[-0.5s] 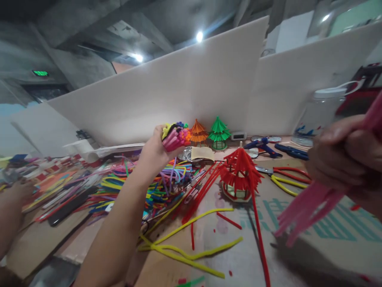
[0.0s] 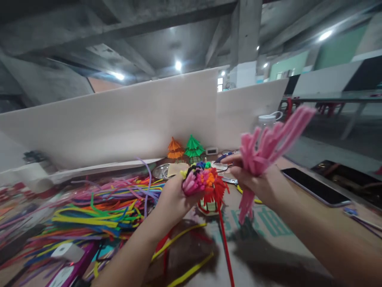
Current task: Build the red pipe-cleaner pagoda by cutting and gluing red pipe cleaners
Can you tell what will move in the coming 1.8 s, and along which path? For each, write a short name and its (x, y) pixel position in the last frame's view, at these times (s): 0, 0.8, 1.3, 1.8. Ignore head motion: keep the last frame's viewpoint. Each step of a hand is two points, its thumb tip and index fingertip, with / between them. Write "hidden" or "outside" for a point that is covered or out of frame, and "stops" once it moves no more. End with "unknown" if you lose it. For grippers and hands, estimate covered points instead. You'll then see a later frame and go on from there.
bunch of pink pipe cleaners: (258, 158) (245, 216) (232, 226) (253, 194)
bunch of multicolored pipe cleaners: (198, 178) (206, 175) (208, 175) (199, 173)
left hand: (206, 189)/(200, 183) (205, 188)/(199, 160) (205, 186)/(198, 160) (203, 185)/(191, 165)
right hand: (225, 168)/(221, 165) (226, 191)/(216, 179) (220, 204)/(206, 190) (217, 187)/(210, 183)

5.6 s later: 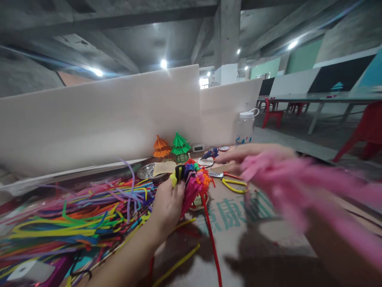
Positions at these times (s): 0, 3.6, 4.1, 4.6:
bunch of pink pipe cleaners: (281, 179) (218, 205) (269, 151) hidden
left hand: (185, 178)/(190, 187) (194, 175)/(194, 182) (202, 184)/(197, 186) (198, 180)/(198, 188)
right hand: (222, 176)/(208, 166) (210, 182)/(198, 173) (224, 163)/(210, 162) unknown

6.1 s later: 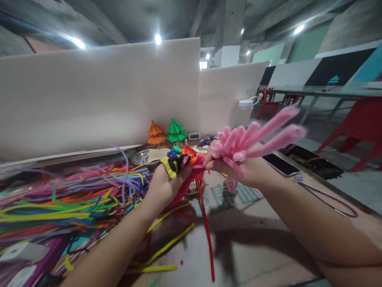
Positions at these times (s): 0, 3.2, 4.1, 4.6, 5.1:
bunch of pink pipe cleaners: (238, 147) (221, 183) hidden hidden hidden
bunch of multicolored pipe cleaners: (181, 163) (191, 157) (192, 158) (195, 160) (201, 165)
left hand: (194, 165)/(188, 168) (198, 157)/(199, 167) (198, 159)/(195, 169) (207, 165)/(200, 161) (214, 179)/(206, 165)
right hand: (206, 163)/(208, 169) (216, 167)/(201, 160) unknown

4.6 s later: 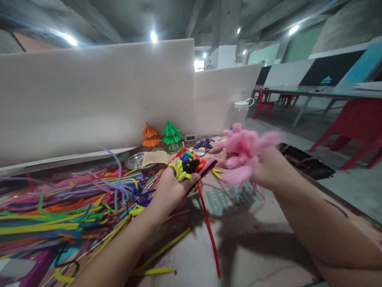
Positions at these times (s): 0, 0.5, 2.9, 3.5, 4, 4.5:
bunch of pink pipe cleaners: hidden hidden (292, 129) (258, 123) (249, 123) (273, 127)
bunch of multicolored pipe cleaners: (189, 166) (195, 171) (188, 164) (171, 157) (185, 161) (189, 162)
left hand: (201, 172)/(194, 166) (208, 185)/(200, 170) (198, 170)/(194, 170) (177, 151)/(178, 156) (190, 161)/(185, 168) (195, 163)/(189, 170)

